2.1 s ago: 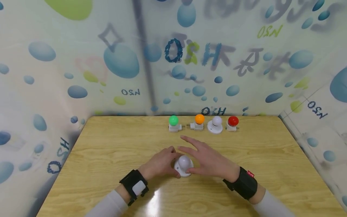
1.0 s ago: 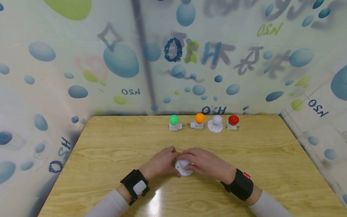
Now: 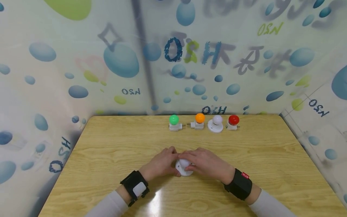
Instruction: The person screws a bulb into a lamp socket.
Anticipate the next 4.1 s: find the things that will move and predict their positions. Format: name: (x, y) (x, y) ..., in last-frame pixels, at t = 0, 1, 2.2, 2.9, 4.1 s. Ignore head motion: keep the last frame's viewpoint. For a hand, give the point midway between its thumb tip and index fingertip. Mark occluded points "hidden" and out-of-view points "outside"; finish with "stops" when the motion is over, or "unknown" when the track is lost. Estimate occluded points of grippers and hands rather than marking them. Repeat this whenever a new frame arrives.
white light bulb: (185, 162) (185, 162) (186, 163) (186, 161) (154, 125)
white round lamp socket: (184, 169) (184, 168) (185, 169) (185, 168) (154, 132)
left hand: (179, 166) (181, 166) (180, 168) (180, 166) (149, 134)
right hand: (179, 165) (180, 164) (180, 164) (182, 161) (210, 145)

